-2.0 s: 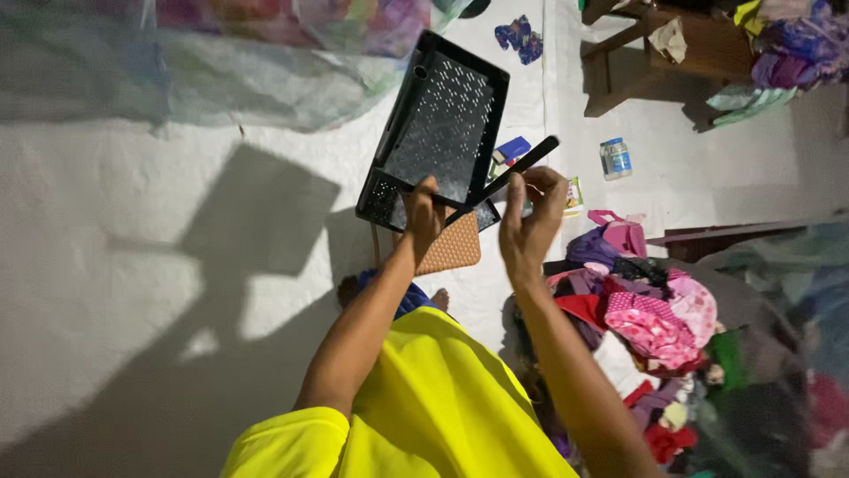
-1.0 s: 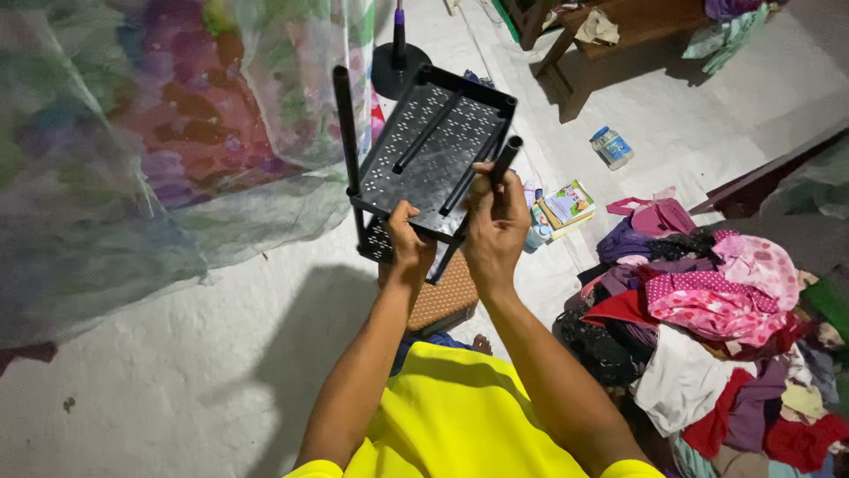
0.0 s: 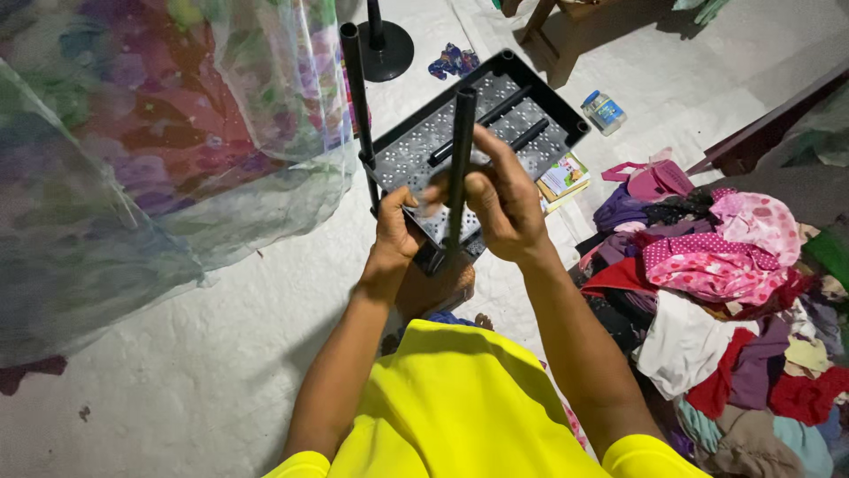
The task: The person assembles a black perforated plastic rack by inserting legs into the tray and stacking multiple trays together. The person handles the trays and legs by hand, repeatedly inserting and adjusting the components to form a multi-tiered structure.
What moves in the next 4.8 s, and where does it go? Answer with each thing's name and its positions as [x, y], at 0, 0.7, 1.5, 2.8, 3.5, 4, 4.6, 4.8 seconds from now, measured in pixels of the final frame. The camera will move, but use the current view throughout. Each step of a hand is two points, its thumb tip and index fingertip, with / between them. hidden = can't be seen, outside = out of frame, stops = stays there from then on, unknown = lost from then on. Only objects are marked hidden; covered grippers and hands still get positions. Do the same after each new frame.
black perforated plastic tray: [478, 149] [505, 177] [516, 195] [516, 206] [468, 206] [448, 225] [439, 225] [410, 220]
black perforated tray with legs: [444, 252] [401, 224] [414, 226] hidden hidden hidden hidden hidden
black plastic tube leg: [459, 166] [508, 175] [523, 220] [536, 244] hidden hidden hidden hidden
black plastic tube leg: [357, 93] [417, 125] [453, 129] [468, 98] hidden hidden hidden hidden
bunch of black tube legs: [501, 126] [513, 147] [517, 200] [522, 202] [471, 209] [491, 169] [519, 160] [567, 158]
left hand: [414, 196]/[433, 182] [435, 219]/[442, 216] [451, 233]/[451, 220] [439, 233]/[448, 222] [399, 236]/[407, 228] [387, 252]/[396, 243] [375, 258]/[382, 250] [357, 263]/[367, 247]
right hand: [470, 182]/[469, 128] [435, 151]/[455, 105] [437, 106]/[430, 116] [467, 117]/[466, 73] [493, 249]/[453, 195] [495, 195]/[493, 174] [499, 182]/[514, 176] [547, 190]/[559, 186]

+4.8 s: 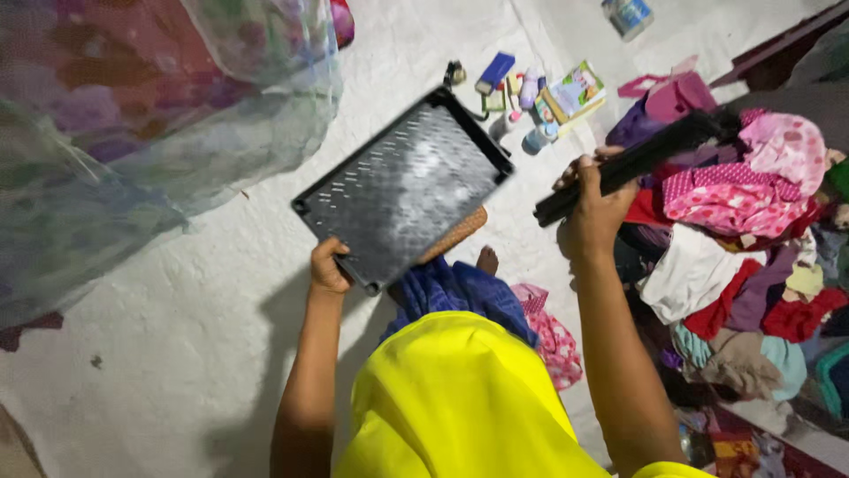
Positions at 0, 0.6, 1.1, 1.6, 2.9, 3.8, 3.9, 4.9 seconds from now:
black perforated plastic tray: [402, 189] [342, 263] [259, 271] [330, 254] [257, 110] [263, 116] [263, 118] [280, 41]
black perforated tray with legs: hidden hidden [341, 275] hidden [319, 198] [320, 215] [316, 218] [308, 156]
bunch of black tube legs: [629, 165] [518, 194] [479, 166] [465, 162] [465, 162] [465, 162] [465, 162] hidden
left hand: [343, 246]/[353, 223] [365, 255]/[369, 245] [364, 271]/[369, 265] [335, 260]/[339, 251] [350, 166]/[350, 171] [343, 107]/[339, 108] [341, 108]/[338, 110] [333, 93]/[335, 85]
right hand: [579, 167]/[595, 161] [510, 222]/[518, 217] [486, 192]/[491, 182] [479, 227]/[485, 218] [388, 91]/[388, 63] [389, 96]/[389, 91] [390, 105]/[386, 101] [399, 136]/[393, 146]

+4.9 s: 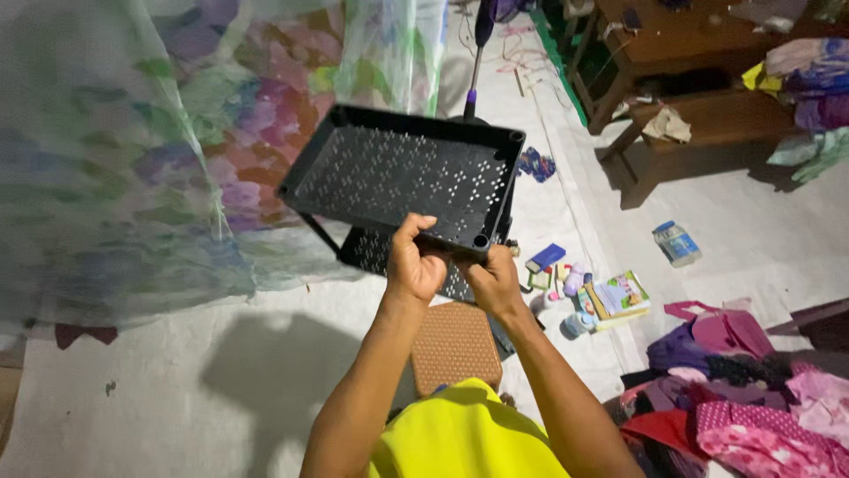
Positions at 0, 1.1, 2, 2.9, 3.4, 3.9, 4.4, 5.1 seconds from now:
black perforated plastic tray: [405, 178] [318, 219] [390, 202] [424, 173] [418, 190] [416, 166] [444, 156] [449, 207]
black perforated tray with legs: [391, 255] [355, 302] [451, 291] [437, 282] [456, 300] [455, 289] [469, 273] [489, 291]
left hand: [426, 217]/[429, 213] [361, 229]/[371, 233] [366, 251]/[389, 229] [441, 227]/[460, 218] [436, 227]/[435, 207] [434, 232]/[435, 222] [414, 225]/[402, 231] [327, 246]/[356, 231]
right hand: [464, 261]/[457, 267] [417, 246]/[421, 253] [486, 201]/[485, 197] [481, 240]/[499, 226] [472, 239]/[470, 229] [462, 248]/[469, 246] [455, 296]/[477, 291] [558, 203]/[566, 197]

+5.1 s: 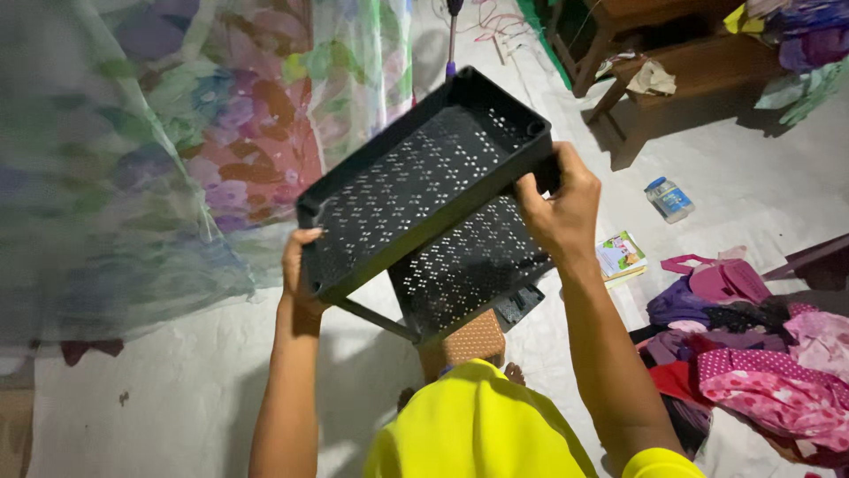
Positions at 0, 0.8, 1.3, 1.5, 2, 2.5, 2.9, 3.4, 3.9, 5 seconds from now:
black perforated plastic tray: [422, 183] [394, 173] [369, 199] [363, 189] [357, 166] [376, 175] [397, 178] [414, 138] [442, 142] [349, 214]
black perforated tray with legs: [467, 263] [493, 220] [443, 284] [426, 280] [428, 249] [453, 272] [449, 279] [421, 257] [410, 278] [453, 326]
left hand: [307, 231]/[336, 215] [399, 199]/[419, 193] [395, 215]/[401, 214] [391, 216]/[386, 216] [375, 214]/[376, 203] [355, 233]/[379, 200] [351, 253]/[339, 259] [443, 194]/[452, 187] [451, 201]/[457, 202] [374, 286]/[370, 261]
right hand: [526, 170]/[534, 163] [474, 212]/[478, 191] [441, 228]/[450, 217] [440, 240]/[440, 242] [442, 262]/[462, 270] [480, 189]/[478, 168] [487, 202]/[494, 207] [463, 207]/[476, 204] [474, 237]/[466, 229] [488, 324]/[487, 333]

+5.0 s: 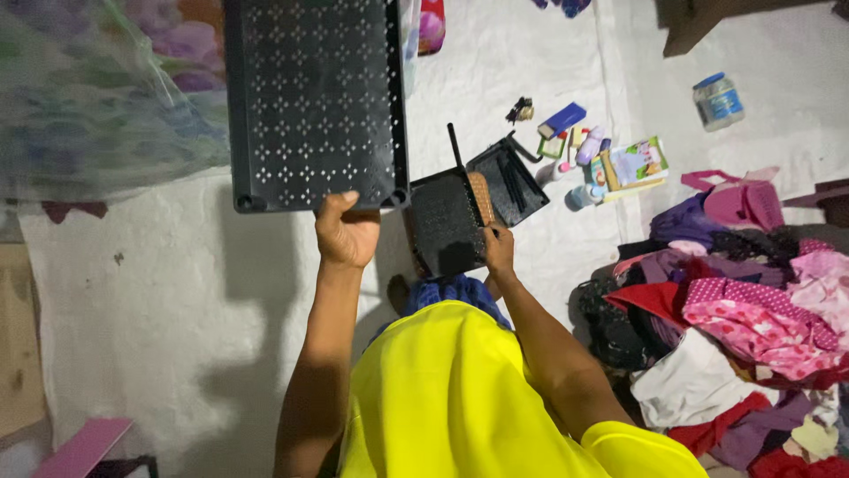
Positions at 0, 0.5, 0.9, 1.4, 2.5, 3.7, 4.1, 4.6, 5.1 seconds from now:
black perforated plastic tray: [318, 93] [387, 138] [482, 152] [557, 173] [396, 252] stops
black perforated tray with legs: [444, 223] [450, 236] [432, 216] [432, 216] [440, 229] [401, 118] [411, 117] [454, 95] [380, 89]
black plastic tube leg: hidden hidden hidden hidden hidden [449, 165] [439, 153] [404, 188] [443, 140]
black plastic tube leg: hidden hidden hidden hidden hidden [321, 105] [309, 58] [304, 67] [271, 67]
left hand: [352, 196]/[348, 162] [393, 237]/[398, 221] [485, 246]/[484, 238] [409, 271]/[396, 274] [436, 321]/[430, 333] [400, 187]/[406, 188] [393, 177]/[392, 172] [410, 182]/[416, 185] [388, 175]/[386, 160]
right hand: [483, 227]/[481, 236] [486, 241]/[487, 238] [522, 236]/[515, 226] [591, 206]/[594, 191] [525, 241]/[515, 230] [438, 140]/[441, 165] [428, 140]/[426, 142] [421, 170]/[380, 152] [431, 161]/[441, 137]

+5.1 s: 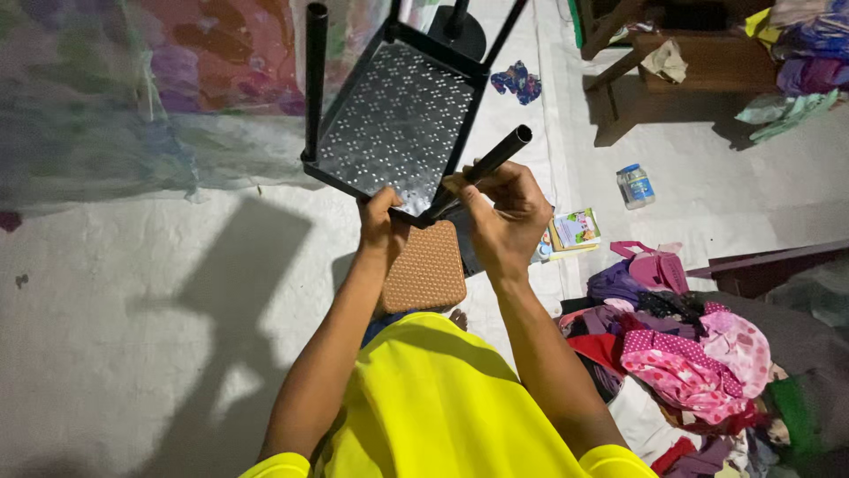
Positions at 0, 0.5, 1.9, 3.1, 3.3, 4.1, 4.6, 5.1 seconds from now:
black perforated tray with legs: [395, 122] [415, 123] [455, 157] [476, 168] [487, 189] [490, 190] [486, 193] [492, 208]
black plastic tube leg: [478, 173] [487, 244] [477, 166] [504, 185] [507, 187] [467, 139] [456, 137] [476, 149]
black plastic tube leg: [314, 80] [409, 93] [357, 96] [386, 134] [388, 150] [380, 136] [393, 150] [407, 157]
left hand: [397, 197]/[398, 183] [397, 194]/[397, 176] [393, 209]/[399, 193] [408, 213]/[407, 221] [418, 229]/[417, 225] [407, 225]/[408, 223] [407, 228]/[402, 227] [409, 236]/[404, 226]
right hand: [464, 188]/[477, 170] [551, 155]/[522, 123] [429, 205]/[405, 176] [372, 141]/[376, 157] [352, 162]/[376, 169] [368, 194]/[357, 158] [369, 203]/[378, 189] [383, 205]/[373, 178]

